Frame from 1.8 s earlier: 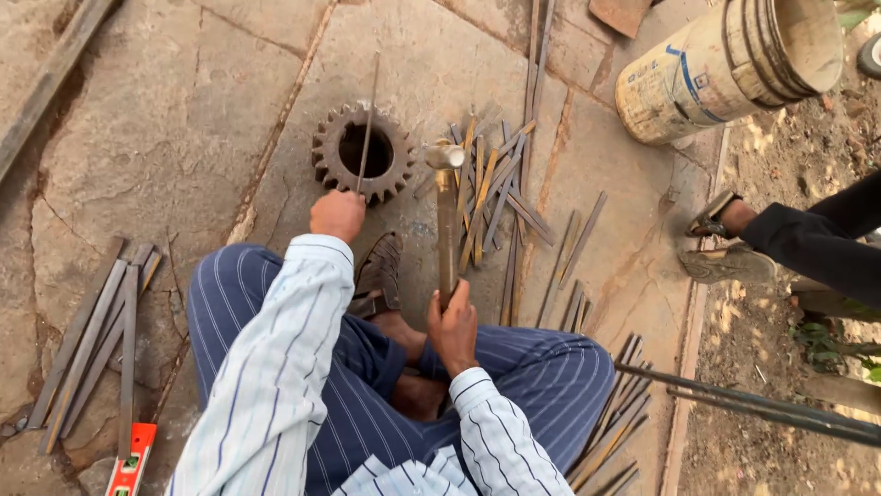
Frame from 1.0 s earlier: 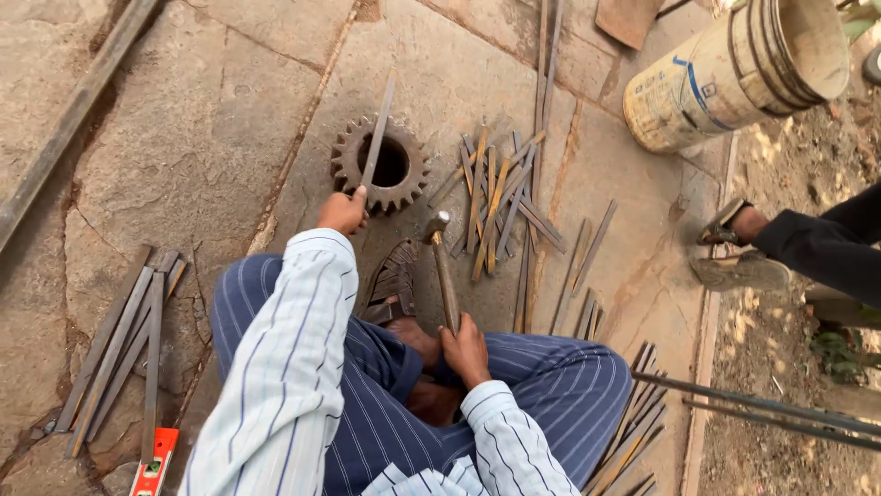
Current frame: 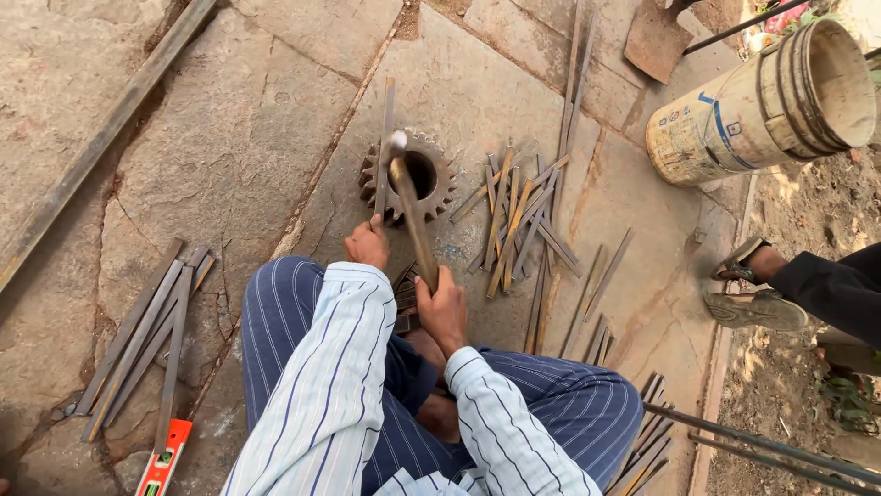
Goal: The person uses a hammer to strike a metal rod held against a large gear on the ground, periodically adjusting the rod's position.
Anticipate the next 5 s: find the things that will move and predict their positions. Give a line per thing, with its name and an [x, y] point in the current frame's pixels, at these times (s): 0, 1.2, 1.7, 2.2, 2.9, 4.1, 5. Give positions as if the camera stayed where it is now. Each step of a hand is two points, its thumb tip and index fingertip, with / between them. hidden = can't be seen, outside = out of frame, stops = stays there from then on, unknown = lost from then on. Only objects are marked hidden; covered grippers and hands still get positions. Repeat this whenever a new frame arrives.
hammer with wooden handle: [412, 214] [436, 304] [443, 300] [447, 304] [451, 287] [415, 243] [449, 289]
flat metal rod: [385, 149] [442, 166] hidden hidden hidden hidden hidden
flat metal rod: [175, 358] [175, 358] [163, 342] [156, 332] hidden [364, 214] [135, 413]
left hand: [376, 214]/[375, 227] [423, 259]/[418, 237] [200, 340]/[180, 337] [135, 402]/[120, 406] [293, 268]/[285, 278] [297, 287]/[284, 297] [167, 439]/[155, 449]
right hand: [420, 271]/[432, 267] [436, 357]/[453, 325] [450, 342]/[463, 317] [453, 352]/[469, 325] [447, 337]/[455, 321] [417, 301]/[421, 310] [428, 327]/[431, 335]

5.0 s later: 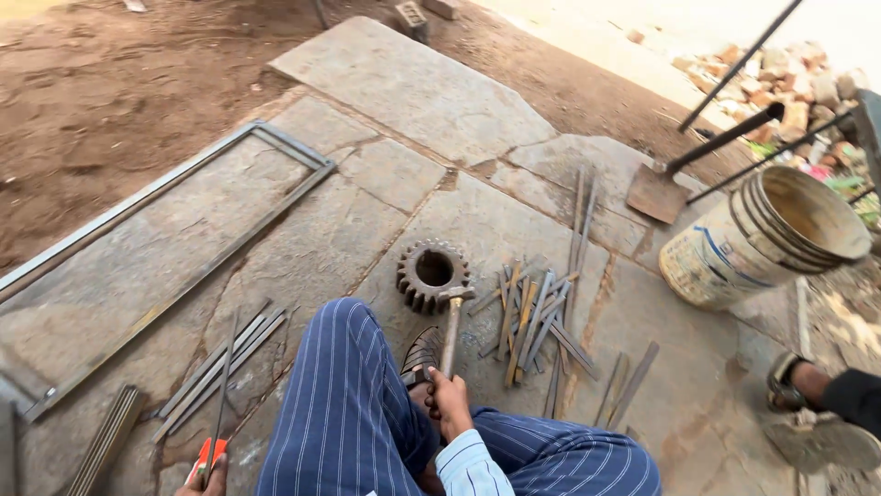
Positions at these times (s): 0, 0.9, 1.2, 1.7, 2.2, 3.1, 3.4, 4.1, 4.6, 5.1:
hammer with wooden handle: [450, 338] [468, 369] [480, 368] [474, 367] hidden hidden [458, 351] [483, 347] [495, 176] [464, 263]
flat metal rod: [223, 393] [278, 313] [353, 290] [297, 302] [388, 308] [427, 245] [386, 259] [403, 277] [411, 288] [412, 282]
left hand: [233, 430]/[223, 447] [248, 396]/[234, 437] [313, 369]/[298, 407] [282, 385]/[282, 417] [348, 360]/[348, 356] [381, 288]/[378, 296] [369, 283]/[367, 295] [383, 304]/[377, 319] [401, 322]/[394, 342] [403, 316]/[398, 336]
right hand: [432, 369]/[436, 378] [486, 371]/[478, 379] [519, 384]/[526, 394] [509, 381]/[535, 396] [442, 336]/[453, 307] [401, 293]/[407, 280] [609, 331]/[622, 321] [497, 361]/[514, 361] [446, 213]/[452, 214] [452, 307]/[465, 305]

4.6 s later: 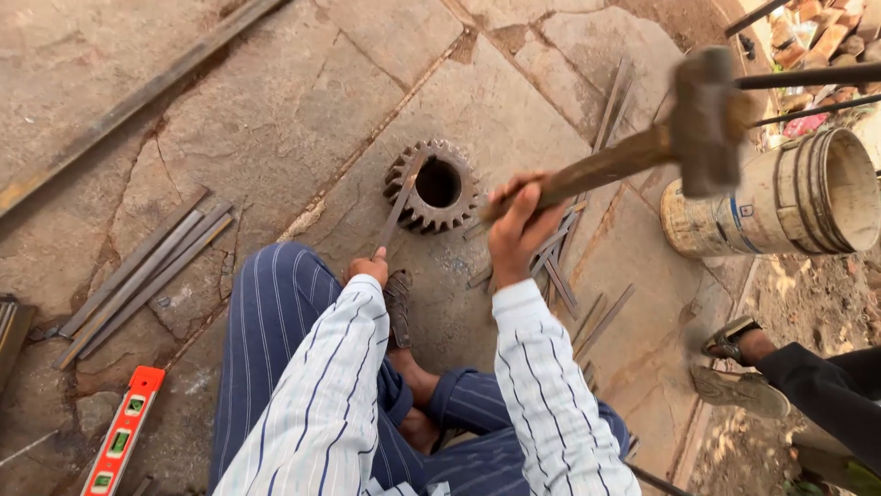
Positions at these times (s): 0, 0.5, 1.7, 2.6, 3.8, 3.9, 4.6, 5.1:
hammer with wooden handle: [626, 156] [499, 224] [451, 317] [466, 313] [475, 237] [490, 256] [473, 312] [475, 311]
flat metal rod: [399, 204] [404, 201] [454, 209] [436, 197] [430, 202] [428, 209] [442, 225] [419, 208]
left hand: [383, 249]/[370, 267] [390, 248]/[378, 265] [447, 213]/[469, 227] [418, 242]/[413, 260] [411, 248]/[401, 267] [410, 250]/[400, 271] [432, 238]/[452, 266] [405, 222]/[410, 250]
right hand: [528, 190]/[527, 183] [474, 282]/[487, 278] [435, 352]/[446, 352] [449, 359]/[470, 340] [462, 292]/[468, 294] [472, 312]/[476, 314] [454, 351]/[460, 357] [459, 349]/[461, 360]

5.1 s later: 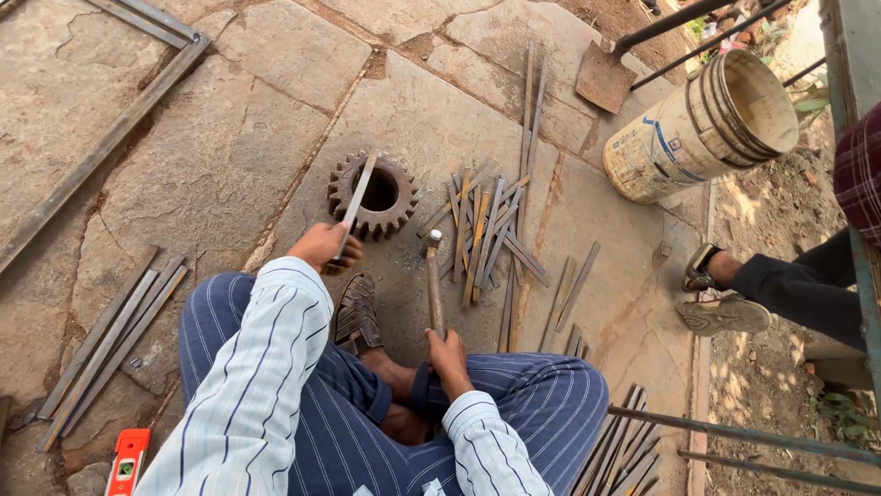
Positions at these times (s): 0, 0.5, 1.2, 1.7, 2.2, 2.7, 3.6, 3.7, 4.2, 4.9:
hammer with wooden handle: [435, 289] [443, 268] [399, 168] [369, 203] [372, 183] [426, 293] [408, 317] [406, 313] [402, 313] [393, 307]
flat metal rod: [355, 204] [366, 190] [352, 183] [345, 198] [344, 212] [343, 200] [366, 219] [365, 213] [372, 219] [381, 191]
left hand: [344, 220]/[357, 245] [348, 230]/[345, 247] [338, 230]/[340, 249] [332, 247]/[334, 266] [332, 263]/[324, 285] [343, 254]/[335, 248] [354, 266]/[347, 267] [354, 271]/[350, 269] [365, 262]/[374, 258] [381, 205]/[396, 211]
right hand: [427, 328]/[433, 339] [433, 324]/[435, 333] [387, 238]/[389, 251] [369, 253]/[383, 262] [370, 238]/[380, 243] [417, 350]/[423, 356] [411, 352]/[426, 343] [410, 351]/[425, 342] [403, 347]/[420, 339] [394, 345]/[412, 338]

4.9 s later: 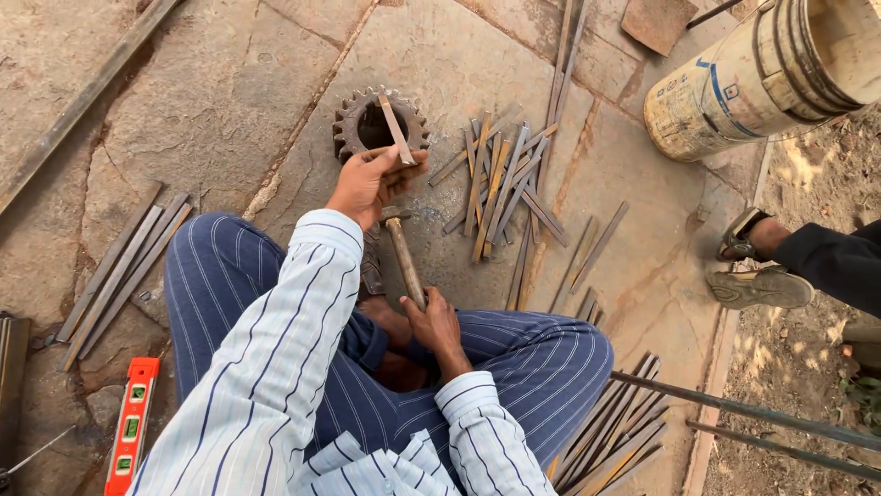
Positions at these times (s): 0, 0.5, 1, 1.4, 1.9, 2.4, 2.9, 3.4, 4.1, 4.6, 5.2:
hammer with wooden handle: [405, 259] [408, 256] [409, 257] [434, 227] [418, 187] [423, 167] [433, 166] [445, 218] [443, 259] stops
flat metal rod: [395, 131] [395, 117] [373, 144] [385, 123] [385, 140] [389, 149] [382, 149] [378, 147] [423, 137] [381, 161] [385, 142]
left hand: [394, 147]/[410, 155] [399, 137]/[414, 148] [373, 199]/[377, 206] [372, 177]/[368, 205] [368, 191]/[364, 221] [366, 198]/[359, 226] [364, 200]/[358, 217] [355, 196]/[348, 210] [422, 150]/[433, 164] [353, 206]/[358, 208] [354, 181]/[367, 183]
right hand: [403, 298]/[423, 291] [405, 295]/[423, 289] [415, 299]/[416, 306] [422, 290]/[434, 279] [408, 247]/[418, 250] [409, 226]/[424, 229] [420, 234]/[431, 233] [435, 271]/[444, 278] [437, 304]/[453, 304] stops

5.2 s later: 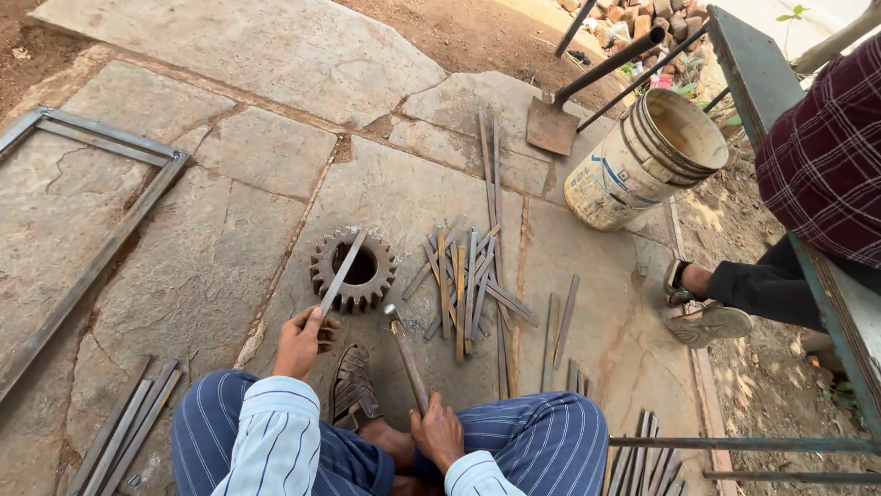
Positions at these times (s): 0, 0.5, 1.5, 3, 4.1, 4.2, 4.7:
hammer with wooden handle: [409, 361] [410, 366] [405, 362] [402, 350] [396, 352] [400, 351] [392, 372]
flat metal rod: [341, 274] [346, 281] [362, 260] hidden hidden hidden hidden
light grey flat metal rod: [117, 441] [117, 441] [117, 441] [117, 441] [117, 439] [134, 445] outside
left hand: [318, 312]/[330, 312] [337, 323]/[347, 322] [359, 271]/[372, 281] [110, 456]/[105, 462] outside outside outside
right hand: [412, 413]/[432, 405] [411, 415]/[432, 410] [403, 409]/[424, 406] [401, 394]/[415, 400] [400, 397]/[416, 401] [403, 396]/[419, 400] [389, 416]/[403, 422]

